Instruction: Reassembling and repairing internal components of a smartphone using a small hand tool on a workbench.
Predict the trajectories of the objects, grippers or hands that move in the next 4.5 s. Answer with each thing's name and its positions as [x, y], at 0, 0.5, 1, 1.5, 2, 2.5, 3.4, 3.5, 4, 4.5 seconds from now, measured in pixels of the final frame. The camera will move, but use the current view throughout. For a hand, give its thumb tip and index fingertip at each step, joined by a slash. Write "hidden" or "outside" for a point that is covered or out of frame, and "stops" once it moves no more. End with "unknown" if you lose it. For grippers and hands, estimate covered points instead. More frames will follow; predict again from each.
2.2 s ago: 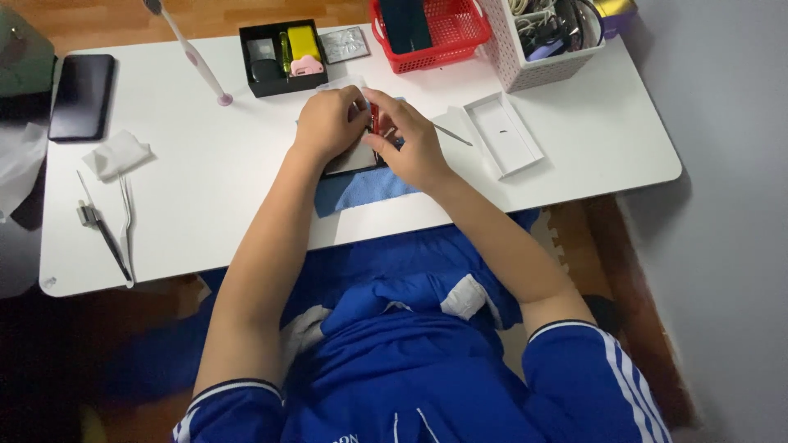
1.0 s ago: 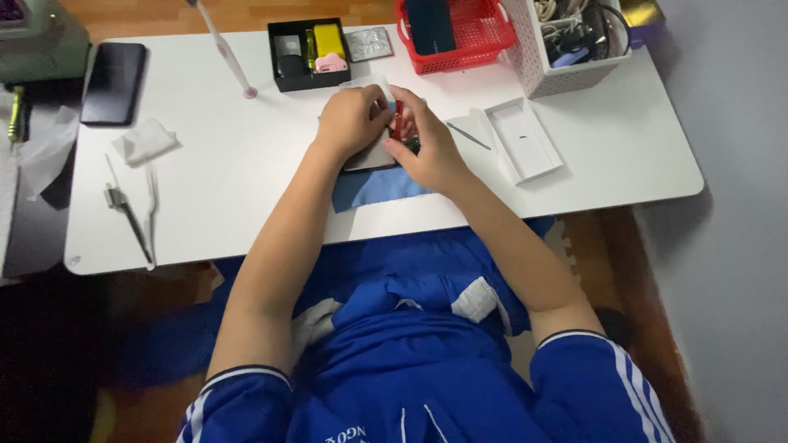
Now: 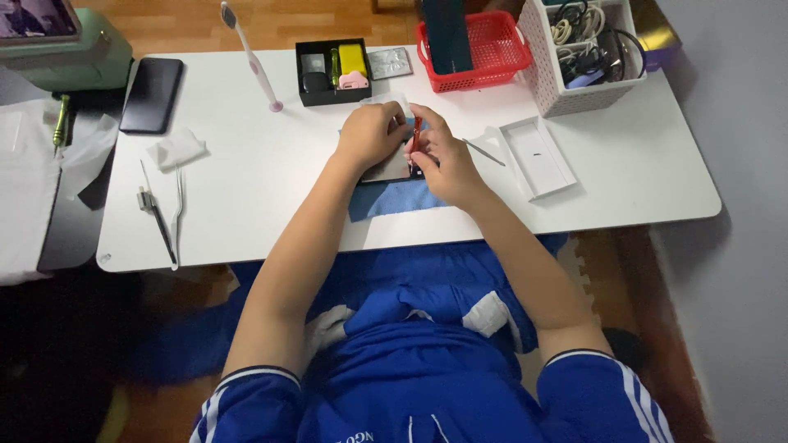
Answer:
red precision screwdriver: [415, 139] [434, 131] [441, 136] [437, 141] [439, 143] [430, 147] [428, 141] [428, 141] [428, 142] [436, 137]
right hand: [413, 153]/[414, 104] [423, 144]/[445, 93] [428, 153]/[453, 101] [427, 155]/[444, 107] [426, 146]/[438, 115] [427, 141]/[431, 119] [425, 140]/[433, 114] [426, 140]/[431, 114] [426, 144]/[431, 116] [430, 144]/[440, 111]

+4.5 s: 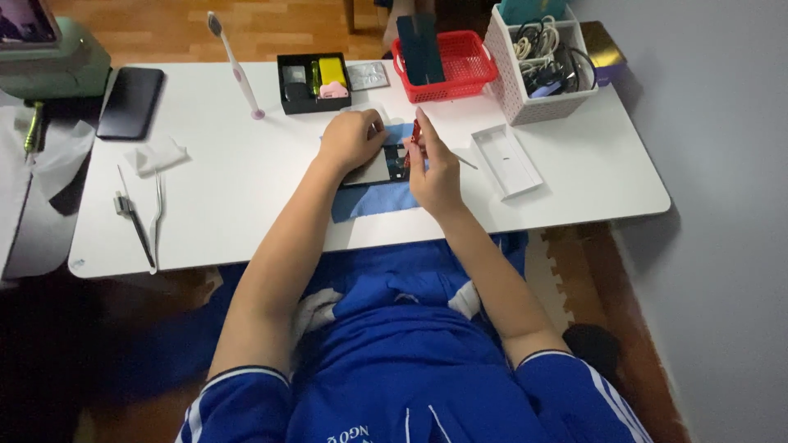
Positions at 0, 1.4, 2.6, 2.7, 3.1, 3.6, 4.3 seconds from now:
red precision screwdriver: [415, 138] [417, 144] [414, 146] [413, 145] [446, 141] [439, 145] [428, 147]
right hand: [409, 145]/[418, 112] [412, 141]/[423, 114] [411, 147]/[413, 116] [414, 145]/[414, 115] [440, 141]/[464, 113] [436, 146]/[447, 121] [416, 148]/[426, 123]

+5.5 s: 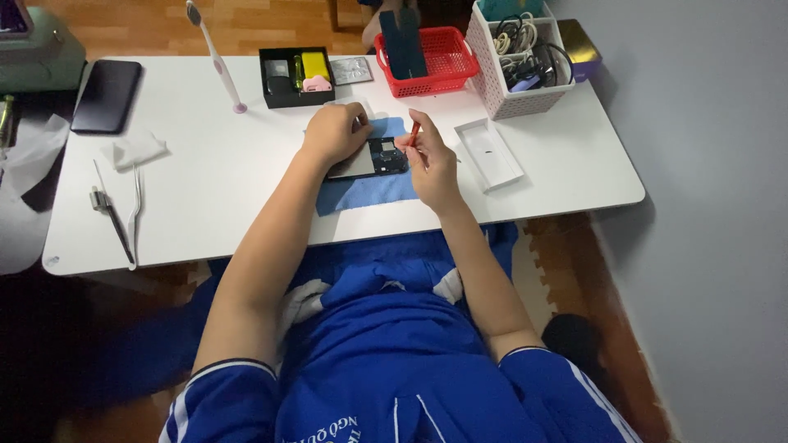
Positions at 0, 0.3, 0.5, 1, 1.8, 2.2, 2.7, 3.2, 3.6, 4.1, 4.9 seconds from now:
right hand: [407, 145]/[412, 111] [406, 144]/[420, 109] [412, 142]/[422, 107] [411, 143]/[420, 106] [406, 141]/[418, 111] [399, 144]/[411, 113] [413, 142]/[414, 117] [410, 134]/[416, 113] [403, 133]/[413, 115] [400, 132]/[411, 110] [421, 129]/[428, 102]

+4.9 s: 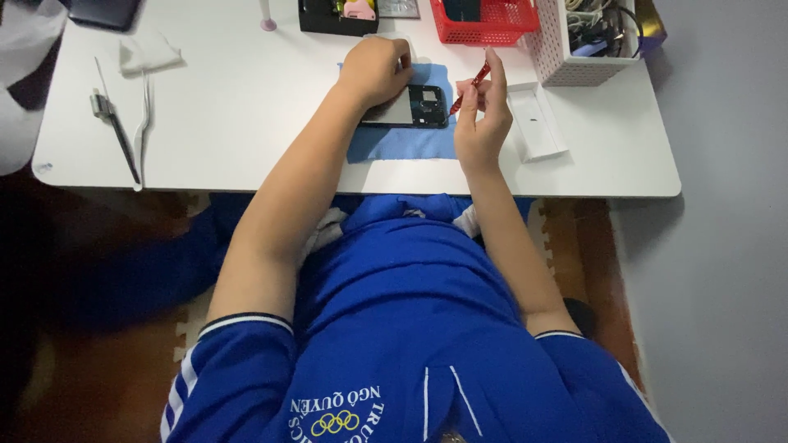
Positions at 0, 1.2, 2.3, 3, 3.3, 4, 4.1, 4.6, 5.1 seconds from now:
red precision screwdriver: [470, 89] [465, 88] [463, 89] [461, 90] [461, 90] [461, 87] [463, 83] [468, 82] [478, 73]
right hand: [473, 85]/[490, 55] [463, 91]/[482, 54] [450, 94]/[475, 57] [448, 96]/[475, 55] [447, 95]/[476, 54] [447, 96]/[476, 50] [450, 94]/[478, 49] [460, 94]/[488, 47] [468, 73]/[505, 24]

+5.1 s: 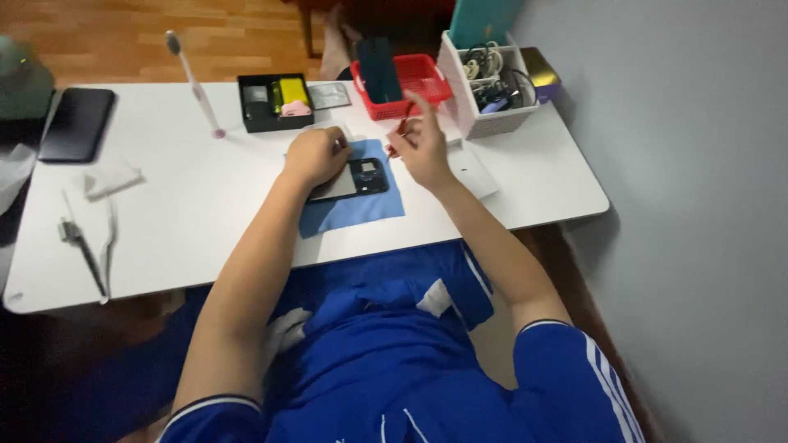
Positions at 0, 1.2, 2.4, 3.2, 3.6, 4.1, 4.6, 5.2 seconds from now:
red precision screwdriver: [399, 133] [380, 135] stops
right hand: [391, 135]/[410, 91] [370, 143]/[380, 101] [377, 136]/[380, 99] [366, 144]/[373, 102] [361, 152]/[369, 104] [362, 156]/[371, 104] [362, 155]/[370, 104] [369, 155]/[373, 104]

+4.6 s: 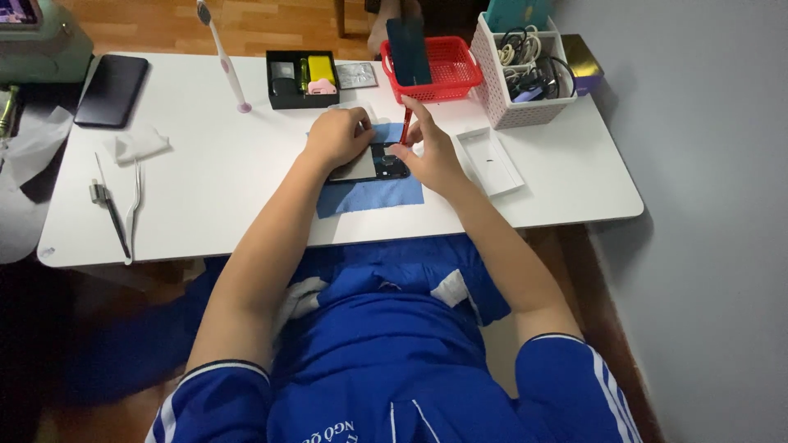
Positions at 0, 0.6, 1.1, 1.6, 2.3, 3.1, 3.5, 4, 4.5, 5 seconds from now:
red precision screwdriver: [404, 130] [405, 129] [403, 130] [408, 126] [408, 126] [403, 130] [401, 134] [423, 123] [426, 145] [432, 155]
left hand: [370, 134]/[367, 129] [369, 134]/[366, 129] [368, 133]/[367, 128] [369, 133]/[367, 128] [369, 132]/[367, 127] [370, 133]/[368, 127] [368, 133]/[367, 128] [374, 133]/[368, 131] [329, 71]/[323, 81] [315, 70]/[313, 84]
right hand: [391, 147]/[405, 96] [398, 148]/[408, 96] [396, 146]/[406, 96] [400, 145]/[414, 93] [400, 139]/[412, 90] [400, 147]/[407, 95] [391, 150]/[399, 100] [408, 134]/[427, 86] [421, 145]/[415, 123] [453, 136]/[453, 129]

